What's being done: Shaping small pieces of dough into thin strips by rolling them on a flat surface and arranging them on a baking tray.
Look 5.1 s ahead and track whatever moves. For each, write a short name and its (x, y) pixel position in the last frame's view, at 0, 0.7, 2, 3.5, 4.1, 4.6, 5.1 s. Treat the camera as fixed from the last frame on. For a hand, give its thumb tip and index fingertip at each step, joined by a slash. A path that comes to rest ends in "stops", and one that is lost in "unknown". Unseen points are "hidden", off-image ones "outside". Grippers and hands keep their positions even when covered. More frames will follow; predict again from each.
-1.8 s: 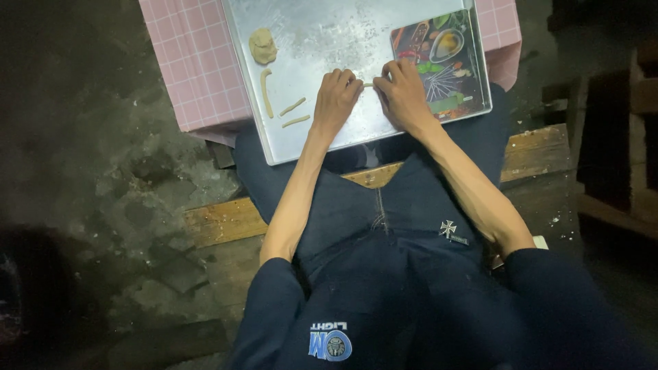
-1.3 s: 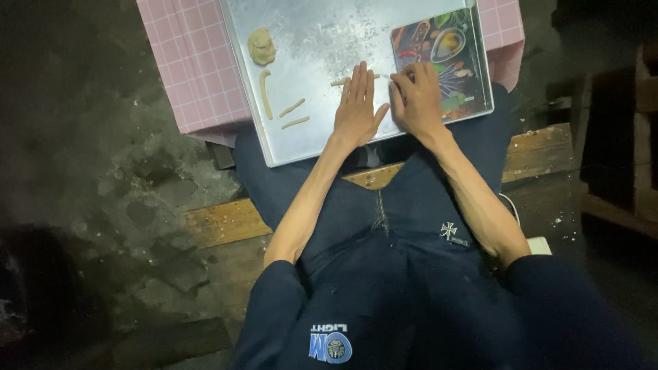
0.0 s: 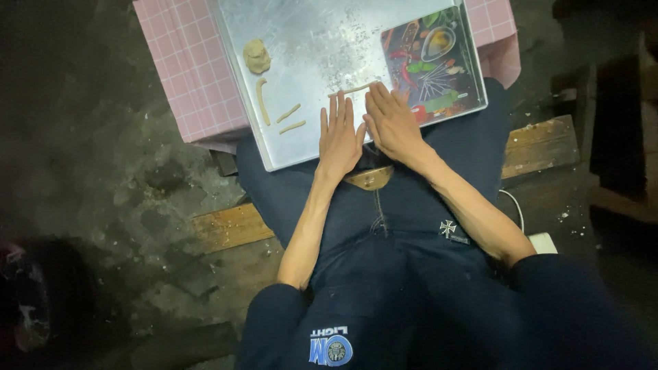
thin dough strip: (355, 89) (348, 77) (342, 96) (349, 87) (346, 84) (344, 76) (343, 93)
left hand: (366, 123)/(350, 99) (353, 100)/(338, 72) (334, 99)/(333, 95) (358, 117)/(347, 88) (353, 104)/(342, 73) (349, 98)/(338, 66) (316, 97)/(316, 87)
right hand: (364, 113)/(366, 95) (337, 100)/(355, 63) (351, 91)/(352, 91) (342, 119)/(350, 84) (334, 103)/(345, 70) (332, 95)/(343, 60) (357, 98)/(358, 81)

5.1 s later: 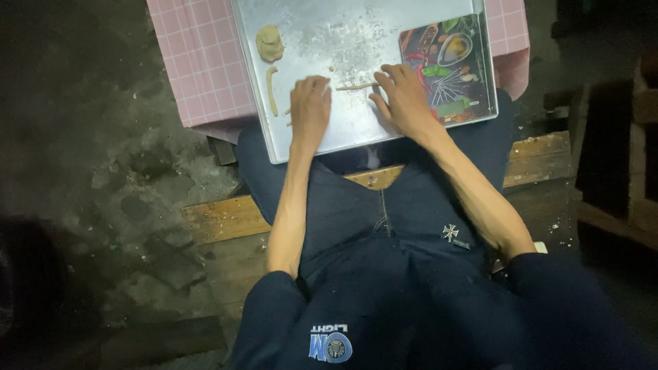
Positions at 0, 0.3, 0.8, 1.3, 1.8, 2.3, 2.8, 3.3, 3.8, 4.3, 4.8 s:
thin dough strip: (359, 87) (362, 85) (366, 85) (362, 85) (355, 87) (356, 95) (359, 103) (363, 99) (367, 95) (368, 83) (364, 82)
left hand: (329, 89)/(330, 79) (329, 67)/(331, 69) (336, 89)/(339, 89) (344, 87)/(341, 85) (340, 90)/(338, 84) (348, 88)/(346, 81) (360, 92)/(352, 81) (363, 94)/(361, 89) (366, 105)/(364, 89) (367, 97)/(367, 91) (362, 92)/(361, 89)
right hand: (373, 93)/(376, 76) (379, 85)/(380, 77) (387, 90)/(390, 83) (381, 86)/(381, 84) (371, 80)/(374, 71) (366, 86)/(371, 72) (362, 90)/(362, 85) (365, 90)/(365, 85) (369, 84)/(369, 82) (374, 74)/(370, 72) (372, 73)/(366, 71)

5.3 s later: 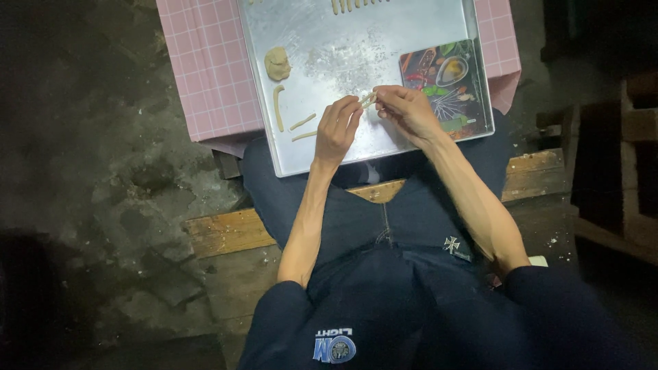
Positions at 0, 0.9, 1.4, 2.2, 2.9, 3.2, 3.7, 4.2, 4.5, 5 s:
right hand: (379, 93)/(374, 92) (374, 96)/(371, 95) (372, 102)/(370, 97) (368, 108)/(369, 97) (366, 110)/(368, 98) (365, 108)/(368, 95) (362, 110)/(363, 101) stops

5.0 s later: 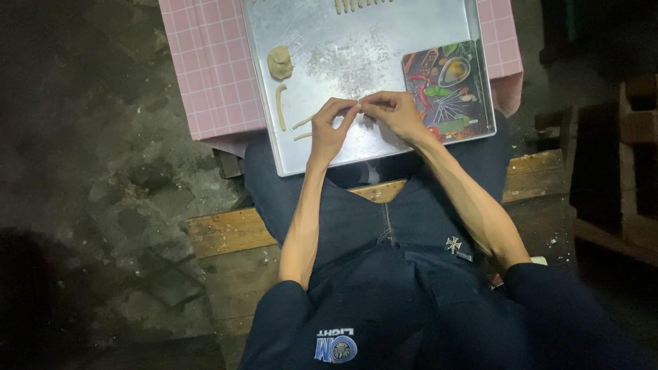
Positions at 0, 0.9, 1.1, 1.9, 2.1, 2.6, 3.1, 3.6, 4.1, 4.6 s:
thin dough strip: (360, 103) (356, 100) (358, 100) (356, 96) (356, 98) (352, 97) (347, 88) (340, 44) outside (331, 3)
left hand: (360, 108)/(359, 101) (347, 106)/(349, 96) (353, 102)/(356, 97) (354, 100)/(353, 96) (352, 100)/(352, 97) (342, 94)/(344, 94) (339, 77)/(331, 88) (335, 43)/(330, 51) outside/(325, 4) outside/(329, 4)

